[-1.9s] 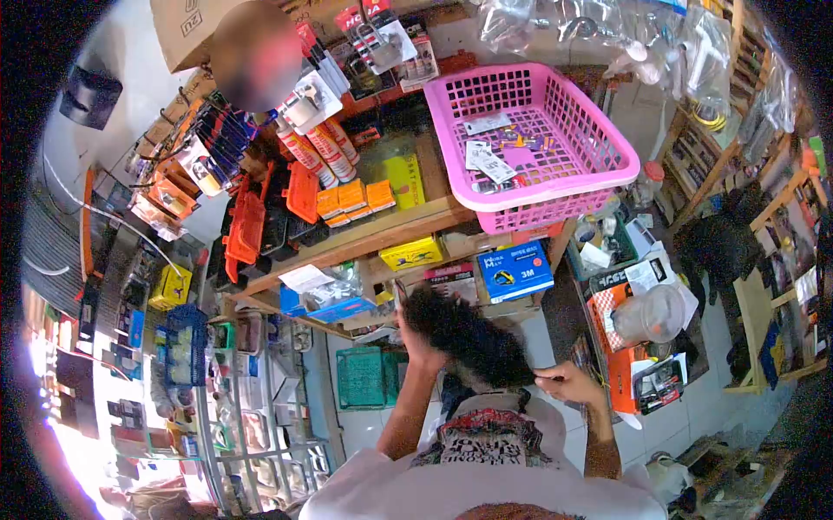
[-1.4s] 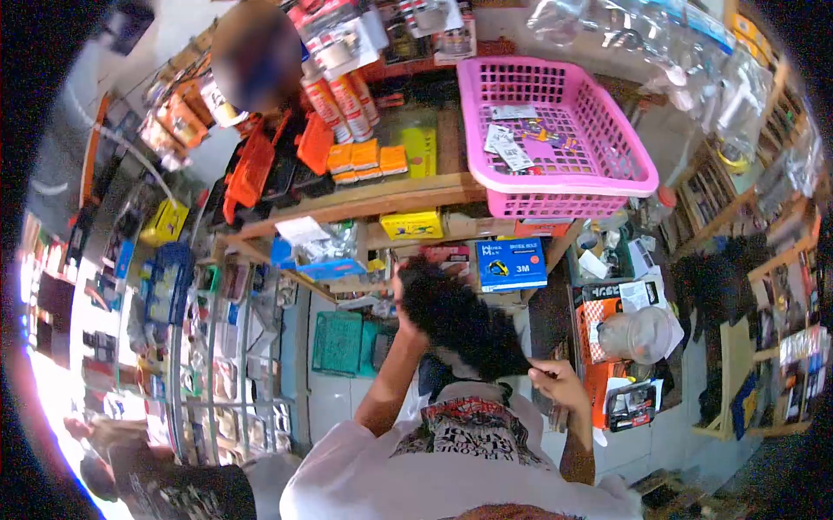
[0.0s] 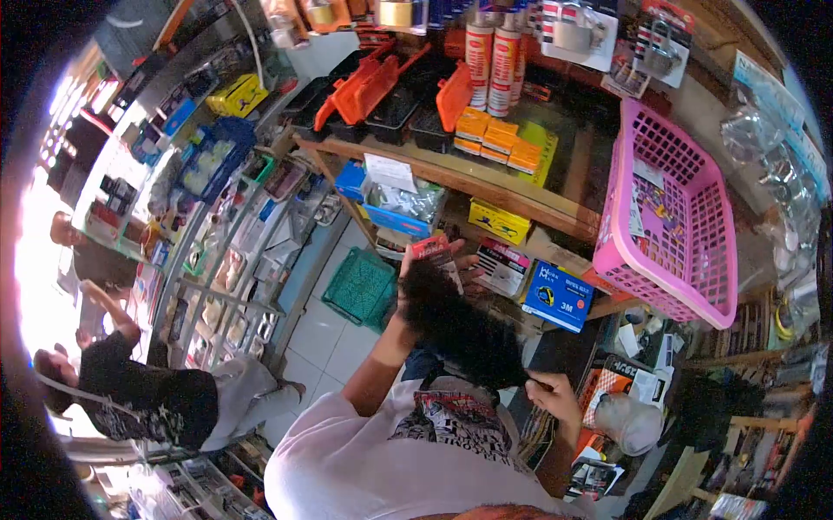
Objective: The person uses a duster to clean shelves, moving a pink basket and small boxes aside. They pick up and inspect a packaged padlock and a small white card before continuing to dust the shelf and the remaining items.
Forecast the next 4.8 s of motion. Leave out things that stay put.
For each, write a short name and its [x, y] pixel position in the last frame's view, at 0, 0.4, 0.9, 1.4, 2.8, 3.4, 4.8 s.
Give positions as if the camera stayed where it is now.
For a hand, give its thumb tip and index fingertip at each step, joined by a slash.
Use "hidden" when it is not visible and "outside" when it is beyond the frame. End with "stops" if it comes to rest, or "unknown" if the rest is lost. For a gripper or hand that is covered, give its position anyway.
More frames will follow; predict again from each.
black feather duster with pink handle: [466, 333] [490, 330] [509, 341] [503, 345] [493, 378] [518, 360] [527, 347]
large HONA padlock pack: [436, 260] [463, 255] [501, 270] [508, 272] [498, 305] hidden [497, 306]
left hand: [412, 244]/[457, 239] [453, 247]/[492, 248] [484, 263]/[527, 261] [487, 266]/[526, 267] [476, 279]/[519, 288] [479, 290]/[497, 286] [487, 283]/[529, 284]
right hand: [529, 381]/[528, 390] [536, 398]/[530, 392] [549, 409]/[544, 409] [542, 415]/[539, 407] [540, 435]/[535, 431] [548, 434]/[542, 432] [539, 423]/[540, 409]

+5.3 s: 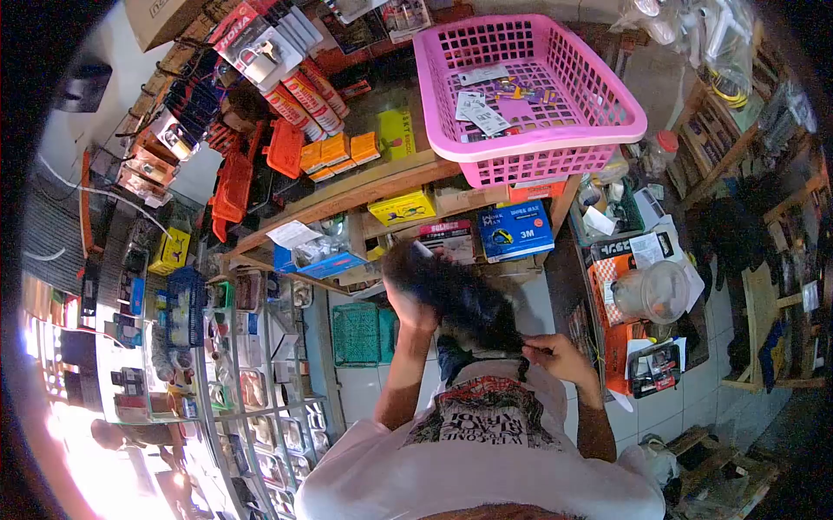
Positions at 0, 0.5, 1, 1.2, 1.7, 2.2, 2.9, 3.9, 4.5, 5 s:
black feather duster with pink handle: [463, 299] [471, 291] [459, 326] [465, 327] [463, 336] [424, 231] [418, 137] stops
large HONA padlock pack: [422, 255] [426, 264] [430, 273] [409, 274] [399, 277] [391, 289] [363, 318] [382, 324] [334, 286] [270, 173]
left hand: [389, 268]/[420, 246] [416, 274]/[449, 257] [396, 275]/[420, 255] [371, 276]/[408, 253] [360, 279]/[396, 254] [357, 286]/[381, 263] [334, 319]/[357, 296] [355, 321]/[377, 303] [317, 269]/[340, 260] [282, 212]/[262, 164]
right hand: [529, 352]/[523, 338] [530, 345]/[524, 335] [525, 362]/[522, 350] [530, 364]/[527, 356] [534, 360]/[530, 354] [487, 306]/[478, 277] [423, 194]/[433, 176] [478, 242]/[480, 231] [361, 319]/[366, 296] [289, 214]/[290, 188]

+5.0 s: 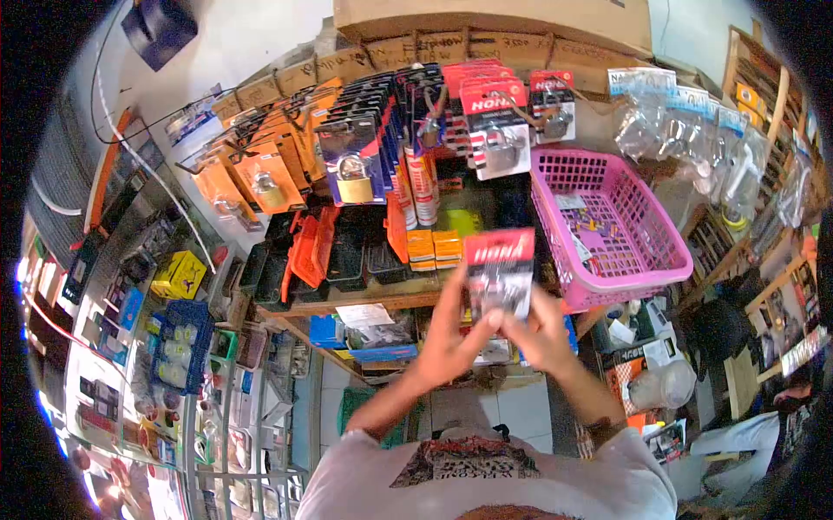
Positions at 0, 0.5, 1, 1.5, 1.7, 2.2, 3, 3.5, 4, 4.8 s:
large HONA padlock pack: [500, 274] [547, 162] [514, 136] stops
small HONA padlock packs with white backs: [578, 247] [578, 247] [578, 247] [578, 247] [578, 247] [564, 241] [573, 271] [566, 274] [568, 239] [638, 238]
left hand: [493, 314]/[470, 257] [546, 204]/[512, 139] [491, 337]/[495, 305] [444, 424]/[442, 418] [454, 407]/[450, 402] [483, 417]/[481, 410] [459, 429]/[464, 419] [455, 433]/[458, 421] [460, 442]/[460, 431] [495, 420]/[493, 412]
right hand: [499, 318]/[492, 290] [553, 210]/[535, 187] [525, 178]/[510, 174] [609, 226]/[602, 219] [612, 225]/[610, 218] [559, 253]/[560, 226] [598, 221]/[601, 215] [586, 290]/[573, 258] [595, 248]/[577, 225] [653, 219]/[658, 214]

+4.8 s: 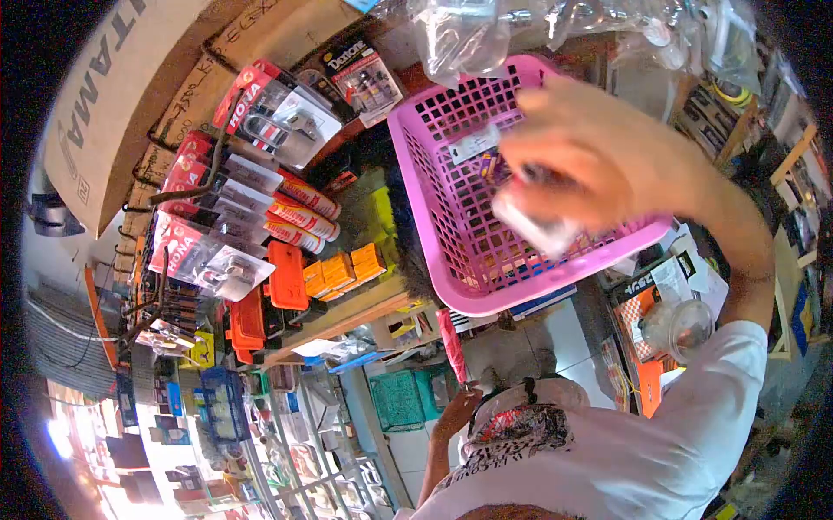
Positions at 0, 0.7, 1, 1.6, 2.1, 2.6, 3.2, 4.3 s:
black feather duster with pink handle: [411, 253] [411, 253] [411, 253] [407, 268] [424, 308] [437, 331] [344, 396] [339, 377]
small HONA padlock packs with white backs: [536, 214] [498, 410] [471, 414] [428, 414] [392, 375] [345, 367] [302, 340] [280, 335]
left hand: [477, 403]/[478, 392] [489, 372]/[519, 386] [453, 408]/[478, 422] [404, 407]/[433, 422] [354, 369]/[388, 370] [306, 369]/[333, 364] [267, 361]/[286, 338] [256, 360]/[265, 339]
right hand: [523, 204]/[547, 178] [478, 425]/[489, 404] [449, 422]/[463, 387] [425, 338]/[437, 325] [448, 392]/[451, 390] [449, 408]/[447, 423] [409, 444]/[401, 427] [403, 439]/[406, 439]

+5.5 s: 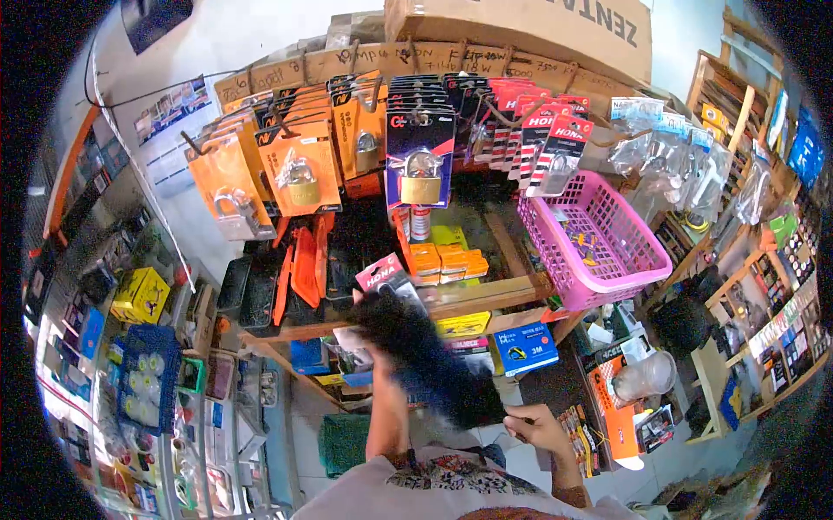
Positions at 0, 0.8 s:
black feather duster with pink handle: [429, 361] [462, 336]
small HONA padlock packs with white backs: [388, 286] [396, 318]
left hand: [353, 292]/[398, 271] [365, 307]/[403, 284]
right hand: [507, 417]/[504, 413] [512, 417]/[519, 429]

